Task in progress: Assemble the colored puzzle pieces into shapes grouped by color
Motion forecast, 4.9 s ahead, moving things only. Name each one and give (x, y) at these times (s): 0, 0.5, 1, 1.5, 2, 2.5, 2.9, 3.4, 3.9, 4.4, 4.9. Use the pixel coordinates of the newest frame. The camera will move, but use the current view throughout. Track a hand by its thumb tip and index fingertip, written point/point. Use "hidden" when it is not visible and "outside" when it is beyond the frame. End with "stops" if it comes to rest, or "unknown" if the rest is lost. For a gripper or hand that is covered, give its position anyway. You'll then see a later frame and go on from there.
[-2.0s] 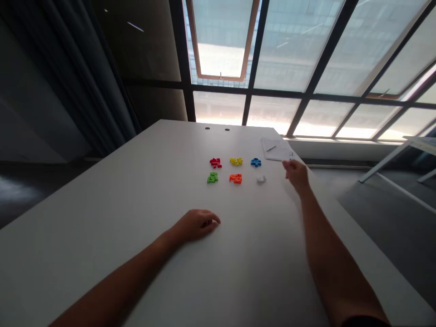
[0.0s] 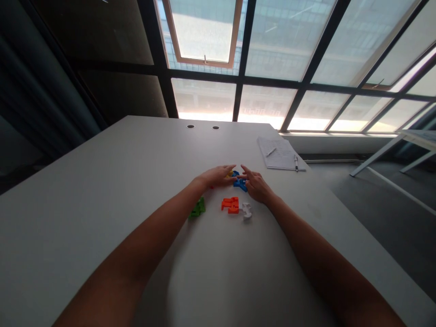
yellow puzzle pieces: (231, 174) (227, 179) (223, 186) (218, 182) (218, 184) (217, 185) (217, 186) (215, 189) (221, 185) (219, 186) (216, 190)
blue puzzle pieces: (239, 183) (240, 185) (238, 186) (235, 187) (234, 194) (234, 195) (231, 189) stops
orange puzzle pieces: (230, 205) (230, 205) (227, 208) (224, 211) (221, 214) (221, 218) (228, 221) (236, 226) (227, 218) (230, 220) hidden
white puzzle pieces: (246, 211) (246, 211) (242, 211) (239, 211) (235, 212) hidden hidden hidden (237, 204) hidden hidden
left hand: (236, 179)/(236, 167) (245, 189)/(243, 175) (264, 214)/(257, 194) (251, 205)/(248, 186) (247, 200)/(243, 180) (247, 203)/(243, 179) (250, 207)/(248, 195) (255, 205)/(244, 185) (241, 196)/(230, 177) (253, 208)/(246, 185) (254, 215)/(250, 194)
right hand: (246, 182)/(240, 166) (250, 181)/(242, 173) (256, 176)/(251, 172) (256, 177)/(251, 173) (256, 176)/(251, 174) stops

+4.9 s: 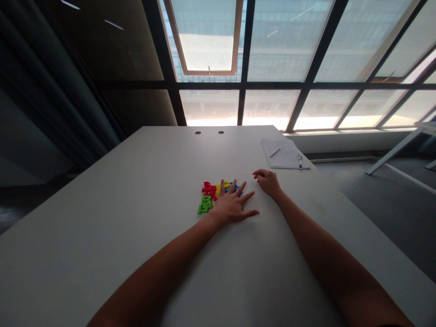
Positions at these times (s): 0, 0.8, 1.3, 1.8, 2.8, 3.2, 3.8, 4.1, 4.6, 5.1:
yellow puzzle pieces: (222, 188) (217, 184) (189, 184) hidden hidden (171, 181) (164, 186) stops
blue puzzle pieces: (234, 189) (232, 187) (205, 187) (189, 185) (182, 186) (181, 183) (177, 185) stops
green puzzle pieces: (205, 204) (199, 201) (169, 201) hidden hidden (140, 205) (137, 211) stops
orange puzzle pieces: hidden hidden hidden hidden (168, 208) (164, 205) (158, 201) stops
white puzzle pieces: hidden (234, 201) (212, 197) (191, 193) (182, 199) (180, 198) stops
left hand: (258, 211)/(255, 192) (246, 209)/(244, 189) (212, 202)/(215, 189) (197, 195)/(198, 179) (177, 186)/(181, 178) (184, 198)/(185, 183) (199, 220)/(202, 213) (212, 232)/(217, 226) (222, 244)/(221, 215) (222, 243)/(220, 213)
right hand: (258, 176)/(252, 175) (258, 176)/(252, 176) (258, 177)/(252, 177) (258, 178)/(252, 177) (258, 178)/(251, 177) (257, 178)/(252, 177) (263, 181)/(256, 180) (261, 206)/(253, 200) (233, 240)/(238, 209) (232, 245)/(235, 212)

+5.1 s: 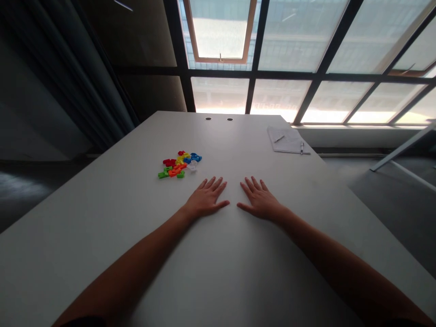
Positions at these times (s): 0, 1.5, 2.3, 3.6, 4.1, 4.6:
red puzzle piece: (181, 153) (181, 153) (181, 153) (182, 153) (185, 155) (203, 169)
yellow puzzle pieces: (182, 159) (182, 159) (182, 159) (186, 157) (190, 159) (207, 174)
blue puzzle pieces: (193, 158) (193, 158) (193, 158) (195, 159) (198, 161) (214, 181)
white puzzle pieces: (193, 167) (193, 167) (193, 167) hidden hidden (210, 191)
left hand: (229, 203)/(228, 183) (228, 203)/(228, 185) (228, 203)/(228, 185) (197, 162)/(194, 153) (199, 166)/(196, 156) (215, 186)/(215, 173)

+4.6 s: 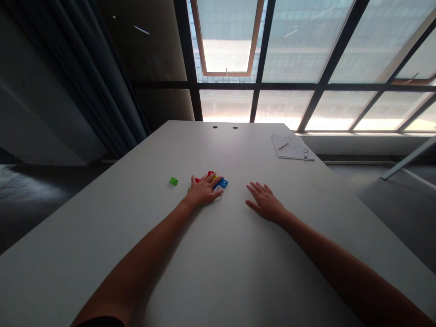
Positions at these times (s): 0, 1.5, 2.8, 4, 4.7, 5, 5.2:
red puzzle piece: (211, 173) (236, 188) (236, 188) (230, 158) stops
red puzzle piece: hidden (224, 197) (224, 197) (224, 197) (226, 198) (224, 189) (227, 187)
yellow puzzle pieces: (215, 177) (239, 201) stops
blue puzzle pieces: (222, 183) (249, 207) stops
green puzzle pieces: (174, 182) (174, 182) (218, 210) stops
white puzzle pieces: (218, 193) (245, 225) stops
left hand: (223, 189)/(222, 177) (198, 188)/(197, 181) (219, 202)/(225, 196) (231, 164)/(235, 160) (225, 198)/(226, 198) (223, 189)/(223, 189) (224, 186)/(220, 188)
right hand: (246, 201)/(246, 186) (256, 191)/(250, 188) (256, 196)/(251, 196) (254, 193)/(256, 198) (254, 193)/(256, 198) (254, 193)/(255, 197) (253, 189)/(251, 190)

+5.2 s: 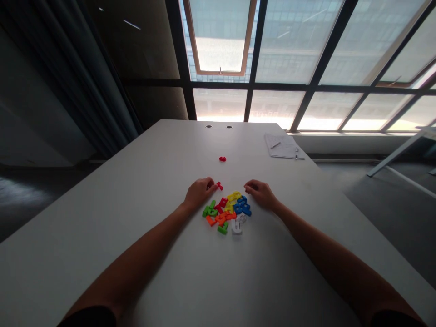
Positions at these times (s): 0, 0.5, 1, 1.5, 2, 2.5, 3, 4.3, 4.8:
red puzzle piece: (219, 186) (227, 182) (229, 163) (229, 159) (225, 159) hidden hidden (226, 158) (226, 158)
red puzzle piece: (223, 202) (223, 202) (223, 202) (223, 202) (223, 202) (223, 202) (223, 202) (227, 184) (231, 168)
right hand: (246, 188)/(244, 189) (228, 183)/(225, 184) (232, 166)/(227, 162) (231, 165)/(229, 161) (229, 165)/(224, 158) (228, 164)/(222, 159) (228, 165)/(222, 159) (230, 184)/(227, 187) (232, 168)/(230, 169)

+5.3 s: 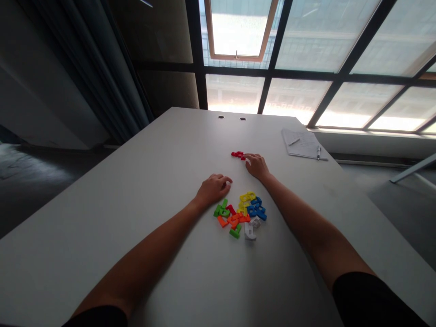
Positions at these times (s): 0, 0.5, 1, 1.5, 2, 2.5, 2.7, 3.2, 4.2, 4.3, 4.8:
red puzzle piece: (231, 209) (231, 209) (231, 209) (231, 208) (243, 179) (245, 172) (244, 171) (238, 163) (238, 159) stops
left hand: (228, 186)/(232, 183) (228, 186)/(232, 183) (229, 186)/(232, 184) (228, 186)/(232, 184) (223, 179)/(226, 178) (227, 185)/(229, 184) stops
right hand: (247, 162)/(242, 157) (248, 163)/(244, 157) (248, 179)/(243, 177) (232, 208)/(230, 207) (245, 177)/(242, 175) (253, 168)/(248, 164) (250, 173)/(245, 172) (240, 165)/(237, 164) (252, 171)/(247, 169) (254, 179)/(249, 179) (257, 190)/(252, 190)

